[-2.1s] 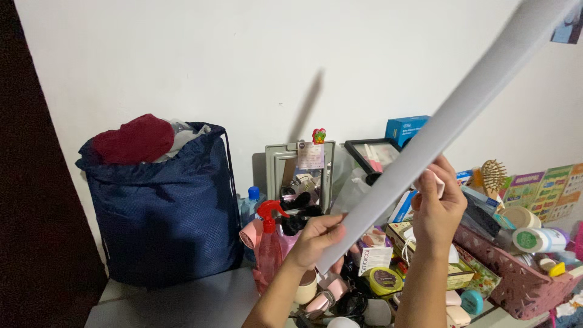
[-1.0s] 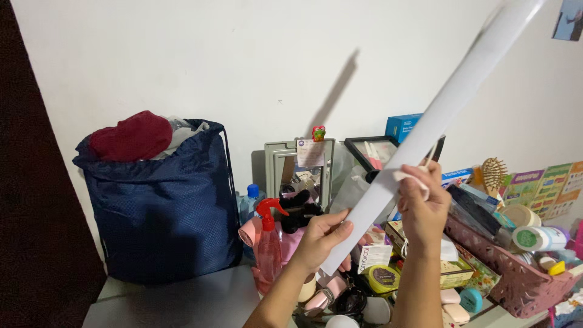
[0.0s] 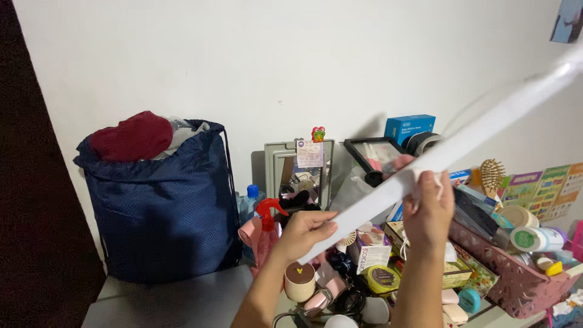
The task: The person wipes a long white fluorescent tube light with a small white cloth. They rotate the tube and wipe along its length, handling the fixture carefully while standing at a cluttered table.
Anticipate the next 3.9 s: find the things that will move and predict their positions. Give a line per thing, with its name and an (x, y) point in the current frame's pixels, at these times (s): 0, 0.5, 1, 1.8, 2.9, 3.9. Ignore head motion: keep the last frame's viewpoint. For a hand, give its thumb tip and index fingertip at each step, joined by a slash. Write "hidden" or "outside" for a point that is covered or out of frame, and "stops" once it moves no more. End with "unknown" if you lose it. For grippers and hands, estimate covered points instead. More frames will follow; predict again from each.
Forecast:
long white tube light with cord: (437, 159) (453, 122) (424, 170) (338, 147) (396, 72) hidden
small white cloth: (428, 179) (421, 180) (395, 183) hidden (421, 205) (412, 181)
left hand: (334, 227)/(343, 218) (334, 217)/(336, 187) (366, 194)/(382, 148) (287, 135)/(298, 135) (354, 203)/(340, 163) (348, 215)/(360, 213)
right hand: (427, 172)/(422, 159) (427, 168)/(426, 163) (402, 169)/(396, 170) (413, 201)/(410, 175) (400, 191)/(422, 170) (413, 165)/(415, 151)

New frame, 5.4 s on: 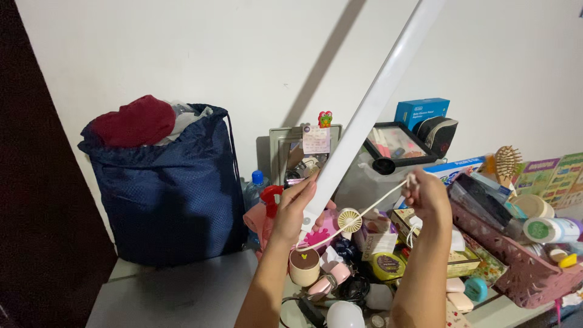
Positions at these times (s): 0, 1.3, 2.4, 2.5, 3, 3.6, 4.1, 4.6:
long white tube light with cord: (375, 102) (355, 102) (369, 116) (372, 117) (368, 116) (355, 113) (339, 115) (338, 110)
small white cloth: (411, 180) (349, 181) (330, 223) (330, 226) (325, 222) (325, 226) (318, 233) (324, 225)
left hand: (312, 184)/(325, 167) (311, 180)/(326, 171) (295, 179)/(335, 173) (296, 178)/(336, 172) (293, 180)/(335, 173) (289, 184)/(329, 175) (281, 185)/(324, 170) (308, 184)/(321, 167)
right hand: (417, 167)/(411, 180) (351, 188)/(356, 158) (332, 221)/(329, 212) (330, 213)/(326, 204) (328, 219)/(323, 210) (325, 226)/(318, 212) (328, 239)/(315, 228) (329, 225)/(318, 215)

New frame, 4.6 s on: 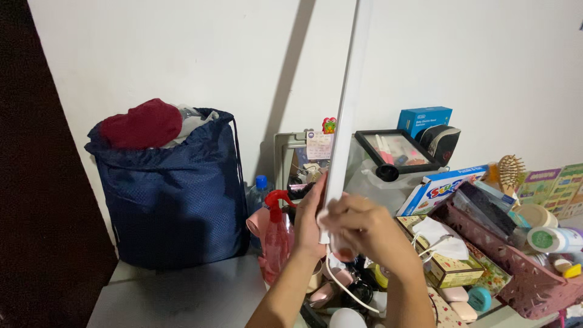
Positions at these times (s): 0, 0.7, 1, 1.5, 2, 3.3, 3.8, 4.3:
long white tube light with cord: (345, 116) (338, 115) (333, 115) (337, 115) (336, 116) (345, 116) (345, 115) (360, 119)
small white cloth: (332, 230) (340, 247) (342, 218) (344, 217) (345, 212) (343, 239) (342, 217) (334, 232)
right hand: (336, 230)/(325, 220) (343, 243)/(335, 236) (342, 215)/(339, 204) (345, 215)/(342, 203) (346, 209)/(346, 200) (340, 230)/(337, 224) (344, 214)/(340, 204) (336, 224)/(330, 216)

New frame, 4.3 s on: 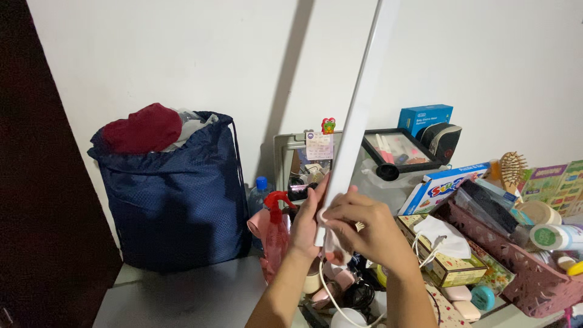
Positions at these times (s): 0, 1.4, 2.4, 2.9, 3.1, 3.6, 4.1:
long white tube light with cord: (356, 119) (342, 122) (343, 120) (345, 120) stops
small white cloth: (332, 232) (330, 219) (331, 215) (332, 217) (335, 211) (330, 231) (328, 235)
left hand: (306, 190)/(334, 173) (285, 192)/(325, 176) (288, 190)/(324, 176) (291, 193)/(328, 176) (297, 195)/(329, 180) stops
right hand: (333, 225)/(327, 217) (331, 216)/(326, 205) (337, 218)/(326, 203) (335, 218)/(327, 202) (341, 211)/(333, 195) (336, 236)/(324, 221) (332, 240)/(326, 233)

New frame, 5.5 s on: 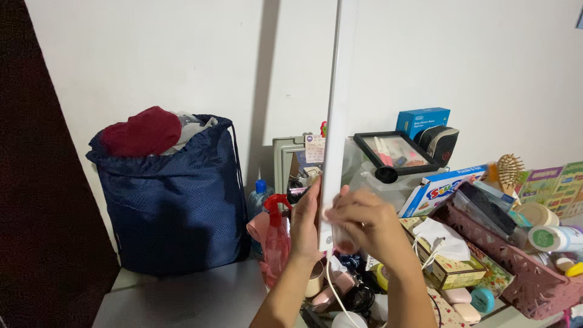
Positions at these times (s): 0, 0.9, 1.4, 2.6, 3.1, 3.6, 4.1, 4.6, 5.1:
long white tube light with cord: (337, 120) (337, 120) (329, 119) (345, 118) (347, 117) (362, 119) (373, 119) (353, 123) (362, 122)
small white cloth: (336, 228) (336, 248) (337, 228) (344, 206) (350, 211) (353, 215) (362, 195) (337, 214) (347, 182)
left hand: (309, 196)/(324, 175) (314, 198)/(326, 175) (311, 197)/(324, 172) (319, 196)/(326, 179) (320, 196)/(330, 180) (330, 198)/(337, 182) (332, 194)/(349, 178) (296, 192)/(341, 189) (305, 197)/(344, 189)
right hand: (338, 222)/(329, 211) (333, 246)/(330, 240) (337, 223)/(331, 213) (351, 192)/(350, 187) (353, 194)/(354, 189) (354, 203)/(355, 189) (362, 185)/(366, 174) (339, 213)/(335, 200) (350, 194)/(348, 176)

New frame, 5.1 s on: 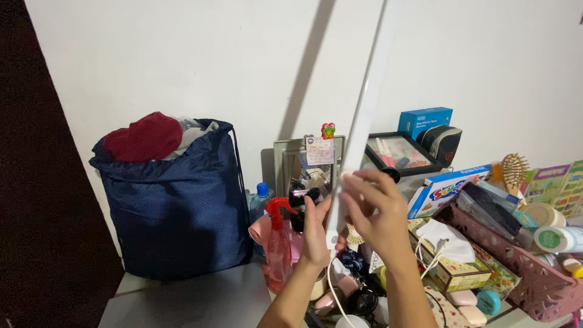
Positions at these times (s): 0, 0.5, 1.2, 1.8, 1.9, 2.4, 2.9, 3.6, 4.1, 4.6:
long white tube light with cord: (362, 125) (354, 127) (358, 126) (365, 125) (361, 125) (358, 126) (341, 123) (363, 129) (369, 130) (367, 122)
small white cloth: (346, 186) (343, 188) (332, 227) (351, 180) (342, 190) (352, 193) (326, 216) (338, 202) (360, 198) (367, 194)
left hand: (305, 201)/(344, 192) (307, 200)/(346, 189) (306, 203)/(343, 185) (314, 203)/(346, 189) (312, 203)/(344, 193) (314, 205)/(348, 192) (303, 200)/(338, 189) (311, 199)/(349, 194) (325, 203)/(356, 198) (335, 203)/(354, 197)
right hand: (350, 197)/(348, 179) (357, 198)/(342, 179) (339, 236)/(329, 227) (354, 194)/(350, 179) (342, 204)/(341, 189) (357, 197)/(354, 175) (342, 221)/(329, 206) (351, 213)/(338, 197) (364, 192)/(363, 178) (368, 182)/(373, 171)

